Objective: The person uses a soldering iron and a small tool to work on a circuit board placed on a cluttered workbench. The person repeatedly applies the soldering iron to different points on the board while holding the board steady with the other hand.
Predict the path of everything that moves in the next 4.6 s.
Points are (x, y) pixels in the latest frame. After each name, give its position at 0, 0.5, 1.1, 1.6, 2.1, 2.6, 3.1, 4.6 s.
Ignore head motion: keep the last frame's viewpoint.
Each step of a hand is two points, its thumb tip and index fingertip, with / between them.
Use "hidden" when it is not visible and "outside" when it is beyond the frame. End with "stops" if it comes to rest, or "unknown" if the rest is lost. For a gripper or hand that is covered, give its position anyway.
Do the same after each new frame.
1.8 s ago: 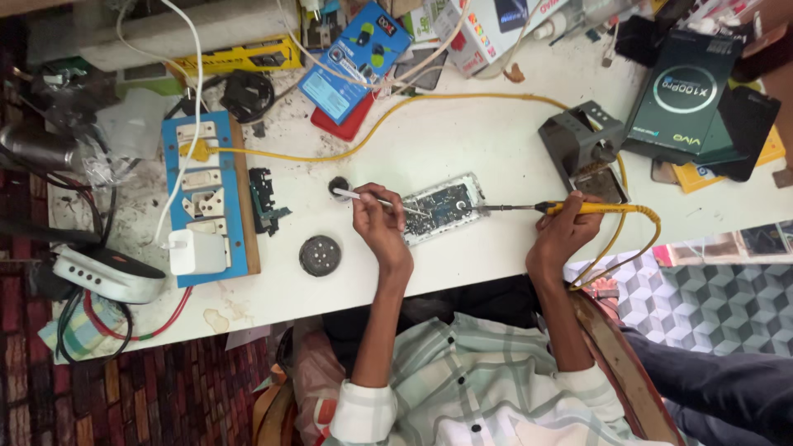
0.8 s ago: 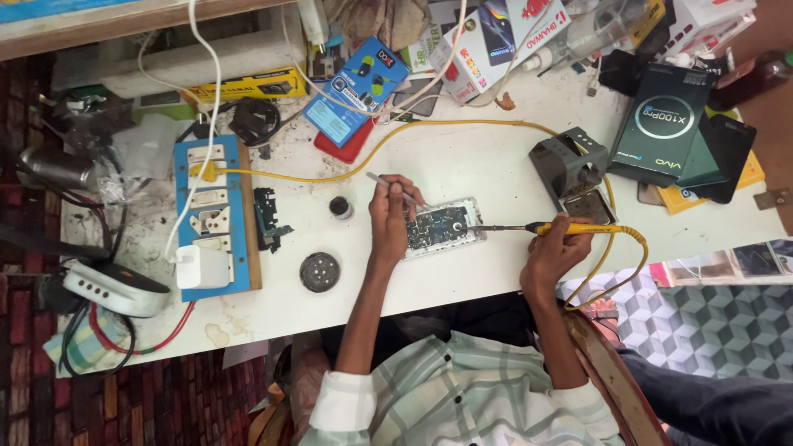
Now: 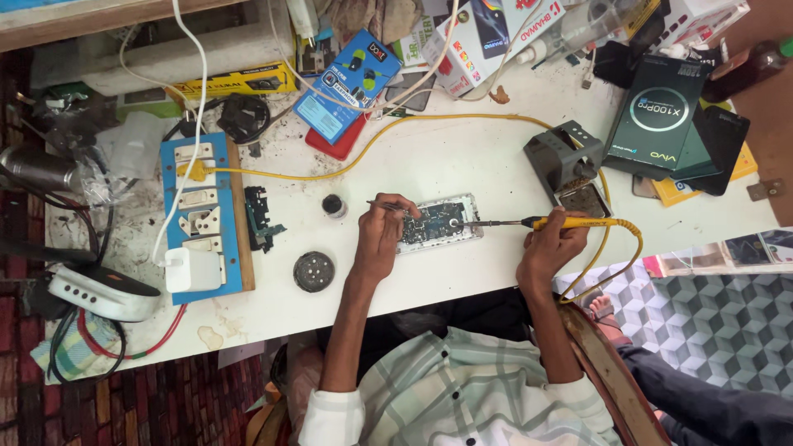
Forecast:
left hand: (398, 205)/(407, 206) (398, 208)/(405, 216) (398, 213)/(401, 220) (400, 216)/(401, 223) (402, 218)/(403, 224) stops

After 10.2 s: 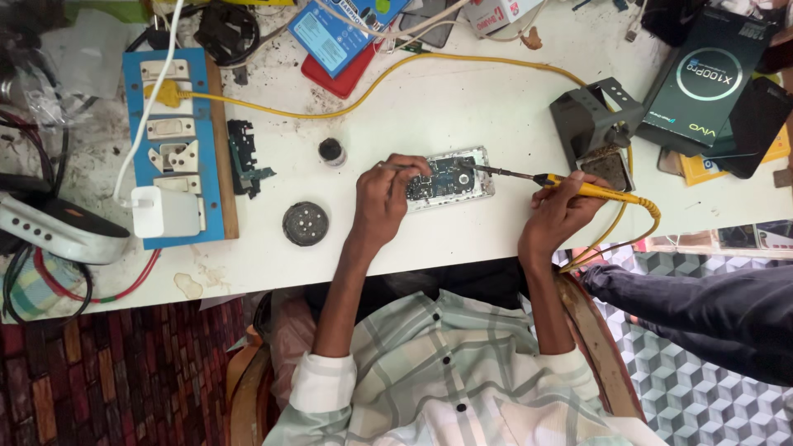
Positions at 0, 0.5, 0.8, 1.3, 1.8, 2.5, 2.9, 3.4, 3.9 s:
yellow soldering iron: (553, 181) (560, 185) (568, 182) (576, 181) (578, 176) (572, 174) (573, 168) (564, 174) (548, 176)
metal tweezers: (399, 167) (391, 169) (410, 180) (398, 168) (388, 157) hidden hidden (396, 180) (399, 152)
opened phone with exposed circuit board: (449, 178) (447, 180) (453, 176) (451, 170) (426, 175) (426, 189) (442, 168) (443, 163) (442, 173)
left hand: (411, 166)/(420, 174) (392, 162)/(410, 172) (418, 169)/(436, 173) (438, 152)/(416, 147) (403, 167)/(382, 175) (395, 201)/(378, 199) (420, 186)/(405, 186) (396, 172)/(401, 162) (406, 146)/(411, 148)
right hand: (579, 174)/(575, 176) (593, 173)/(578, 182) (603, 175)/(587, 184) (611, 174)/(595, 180) (613, 166)/(594, 178) (605, 165)/(591, 173) (607, 157)/(588, 167) (596, 165)/(584, 171) (569, 159)/(563, 169)

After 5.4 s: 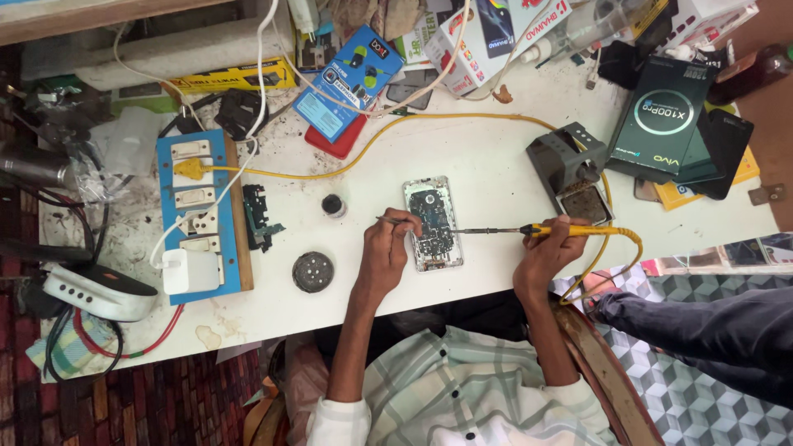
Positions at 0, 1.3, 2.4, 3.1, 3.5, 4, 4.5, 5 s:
left hand: (405, 221)/(409, 225) (391, 216)/(403, 215) (408, 219)/(422, 221) (416, 231)/(422, 234) (409, 228)/(415, 230) stops
right hand: (566, 216)/(558, 224) (558, 211)/(555, 220) (551, 208)/(548, 218) (553, 211)/(551, 221) (563, 221)/(559, 227) (559, 227)/(558, 235) stops

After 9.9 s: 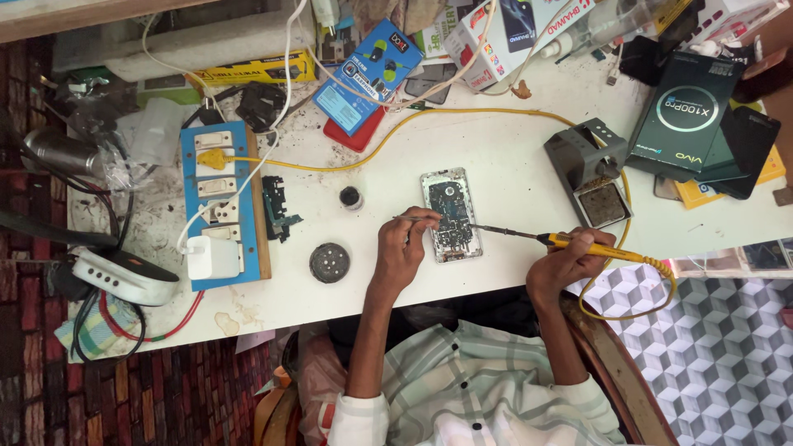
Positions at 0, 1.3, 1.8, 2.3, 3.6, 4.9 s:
left hand: (424, 219)/(433, 223) (403, 224)/(416, 217) (420, 215)/(432, 208) (436, 212)/(448, 206) (431, 221)/(438, 220) (431, 221)/(443, 220)
right hand: (592, 235)/(578, 234) (603, 227)/(590, 227) (599, 221)/(588, 224) (593, 220)/(581, 226) (597, 228)/(586, 230) (599, 231)/(585, 230)

